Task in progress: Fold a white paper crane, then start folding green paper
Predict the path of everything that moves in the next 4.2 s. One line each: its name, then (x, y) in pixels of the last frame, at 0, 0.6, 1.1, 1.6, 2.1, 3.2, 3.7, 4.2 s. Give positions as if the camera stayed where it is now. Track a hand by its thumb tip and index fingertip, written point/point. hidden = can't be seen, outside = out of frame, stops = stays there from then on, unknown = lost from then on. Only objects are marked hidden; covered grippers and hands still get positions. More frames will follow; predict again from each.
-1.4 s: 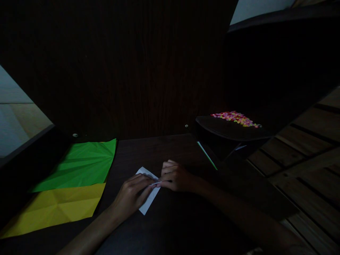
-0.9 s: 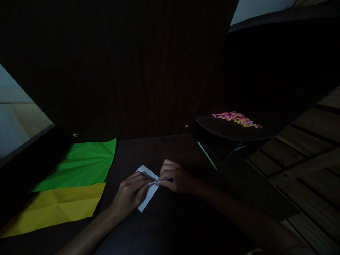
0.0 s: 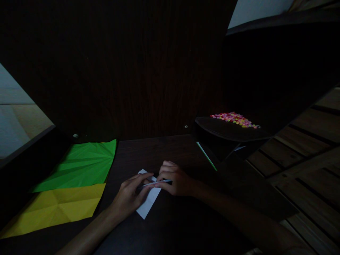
white origami paper: (150, 192) (153, 186) (155, 185) (158, 178) (161, 175) (159, 177) (156, 178) (152, 177)
left hand: (151, 186)/(154, 176) (150, 181)/(152, 174) (151, 182)/(152, 174) (149, 180)/(150, 174) (148, 180)/(150, 177) (142, 182)/(149, 185) (136, 179)/(144, 181) (134, 176)/(139, 178)
right hand: (154, 186)/(157, 185) (158, 174)/(161, 178) (157, 176)/(159, 179) (162, 166)/(163, 171) (165, 163)/(165, 167) (162, 171)/(163, 173) stops

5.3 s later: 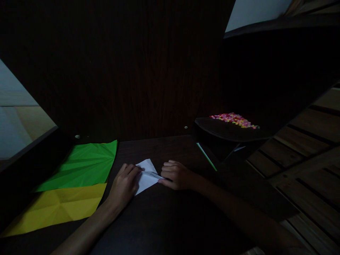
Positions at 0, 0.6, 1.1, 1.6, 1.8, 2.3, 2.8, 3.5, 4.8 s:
white origami paper: (147, 176) (143, 171) (141, 168) (141, 167) (141, 165) (143, 162) (142, 156) (138, 154) (150, 169)
left hand: (136, 175)/(143, 174) (149, 181)/(155, 177) (145, 177)/(150, 175) (144, 175)/(148, 173) (144, 174)/(148, 173) (139, 169)/(141, 165) (138, 167)/(137, 162) (137, 166)/(135, 161) (149, 178)/(149, 174)
right hand: (159, 182)/(165, 181) (157, 186)/(162, 185) (158, 186)/(163, 186) (156, 187)/(164, 187) (156, 191)/(167, 189) (157, 185)/(164, 186) (155, 185)/(158, 184) (157, 180)/(159, 183) (156, 175)/(161, 154)

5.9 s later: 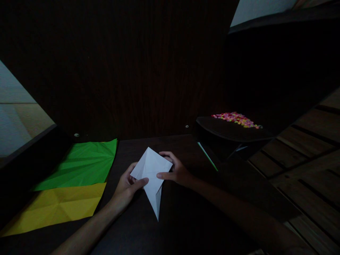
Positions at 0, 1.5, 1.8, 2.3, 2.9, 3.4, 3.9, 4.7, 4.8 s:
left hand: (150, 178)/(145, 166) (146, 177)/(144, 162) (145, 177)/(143, 161) (144, 177)/(141, 160) (145, 179)/(147, 175) (145, 179)/(149, 177) (144, 180)/(149, 179) (148, 188)/(152, 183) (151, 189)/(152, 183)
right hand: (158, 178)/(160, 154) (160, 177)/(157, 158) (160, 177)/(157, 157) (161, 177)/(159, 154) (162, 176)/(159, 159) (164, 174)/(158, 166) (164, 178)/(159, 179) (166, 189)/(161, 185) (167, 193)/(162, 186)

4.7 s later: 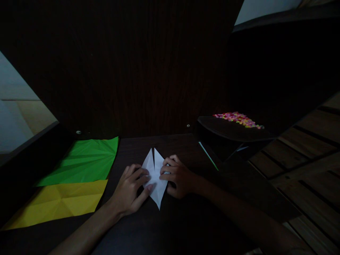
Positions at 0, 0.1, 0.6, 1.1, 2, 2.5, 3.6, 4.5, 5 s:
left hand: (149, 186)/(153, 181) (152, 187)/(153, 181) (152, 187)/(155, 181) (153, 188)/(156, 180) (155, 197)/(162, 181) (152, 192)/(161, 178) (150, 181)/(153, 167) (151, 179)/(153, 164) (147, 183)/(154, 165)
right hand: (167, 187)/(162, 183) (168, 191)/(162, 184) (162, 202)/(164, 189) (162, 203)/(162, 194) (164, 185)/(159, 183) (164, 179)/(161, 179) (161, 178)/(160, 179) stops

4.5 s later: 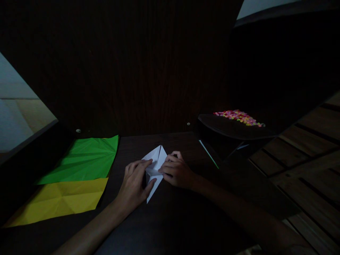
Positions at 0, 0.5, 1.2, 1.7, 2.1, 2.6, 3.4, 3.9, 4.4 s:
white origami paper: (155, 171) (155, 171) (155, 172) (154, 173) (153, 172) (154, 174) (155, 178) (156, 176) (157, 174)
left hand: (152, 177)/(154, 162) (148, 181)/(154, 164) (149, 192)/(158, 167) (147, 179)/(151, 167) (149, 174)/(139, 158) (151, 180)/(147, 163) (149, 185)/(149, 156) (150, 182)/(148, 156) (149, 175)/(148, 157)
right hand: (162, 173)/(159, 174) (162, 175)/(159, 176) (161, 184)/(159, 179) (157, 191)/(161, 182) (157, 192)/(160, 182) (164, 179)/(157, 168) (166, 165)/(164, 158) (166, 162)/(164, 160) (168, 156)/(166, 155)

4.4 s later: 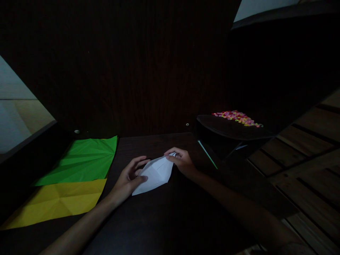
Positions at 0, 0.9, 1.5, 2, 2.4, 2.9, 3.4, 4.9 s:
white origami paper: (156, 174) (157, 182) (155, 188) (153, 189) (154, 191) (157, 186) (160, 185) (160, 183)
left hand: (147, 176)/(147, 158) (147, 169)/(144, 159) (146, 168)/(145, 166) (144, 166)/(145, 164) (147, 168)/(146, 167) (145, 167)/(143, 160) (145, 168)/(145, 167) (144, 166)/(141, 161)
right hand: (167, 157)/(165, 155) (167, 151)/(159, 159) (157, 176)/(156, 173) (156, 180)/(156, 173) (156, 181)/(156, 173) (158, 172)/(155, 165) (159, 171)/(156, 165) (160, 171)/(158, 167)

